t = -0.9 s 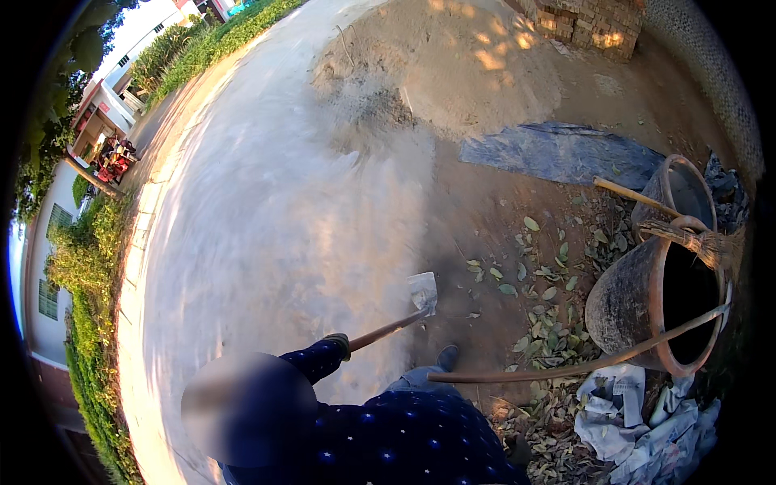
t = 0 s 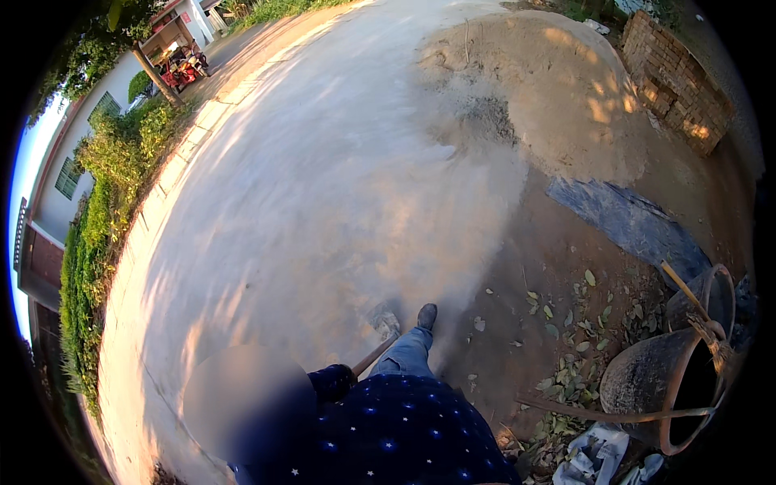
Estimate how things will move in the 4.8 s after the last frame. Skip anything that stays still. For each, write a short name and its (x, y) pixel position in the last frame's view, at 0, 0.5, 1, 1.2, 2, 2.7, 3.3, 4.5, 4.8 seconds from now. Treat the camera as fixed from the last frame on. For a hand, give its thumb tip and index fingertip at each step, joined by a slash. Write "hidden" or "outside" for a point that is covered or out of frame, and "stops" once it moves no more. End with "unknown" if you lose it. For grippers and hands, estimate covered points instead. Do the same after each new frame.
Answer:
long wooden-handled hoe: (373, 353) (378, 315) (404, 210) (441, 146) (487, 43) (465, 25) (467, 30) (447, 47) (455, 42)
small metal hand scraper: hidden hidden (492, 220) (474, 152) (480, 40) hidden hidden (439, 13) hidden
left hand: (352, 381)/(348, 376) (373, 329)/(369, 329) (377, 239)/(371, 240) (399, 180)/(393, 175) (433, 97)/(425, 91) (428, 6)/outside (450, 11)/(444, 6) (430, 1)/outside (438, 1)/outside
right hand: (516, 422)/(513, 422) (536, 325)/(531, 328) (485, 195)/(482, 204) (467, 132)/(464, 148) (469, 39)/(476, 42) (462, 56)/(468, 53) (468, 63)/(469, 61) (436, 19)/(439, 18) (444, 11)/(444, 11)

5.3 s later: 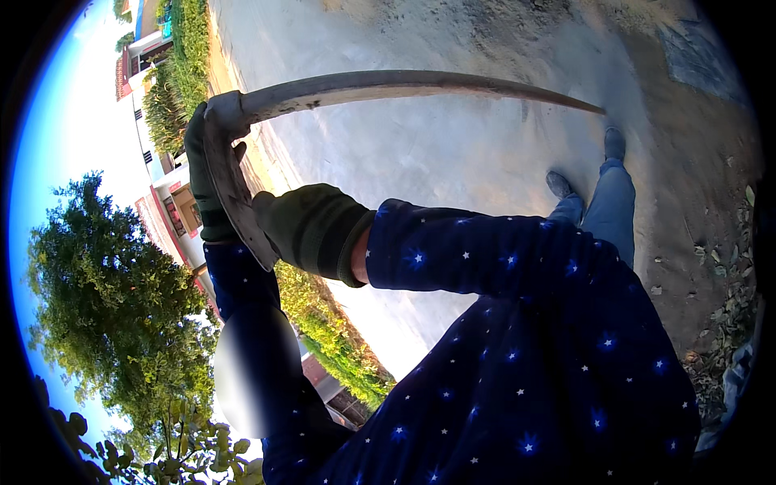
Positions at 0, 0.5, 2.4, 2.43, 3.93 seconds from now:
long wooden-handled hoe: (358, 84) (355, 77) (361, 106) (358, 110) (358, 122)
left hand: (218, 139)/(202, 114) (213, 121)/(199, 94) (236, 169)/(207, 133) (235, 175)/(203, 141) (238, 180)/(226, 151)
right hand: (271, 228)/(267, 214) (248, 178)/(247, 167) (269, 251)/(271, 236) (279, 267)/(279, 253) (283, 267)/(281, 263)

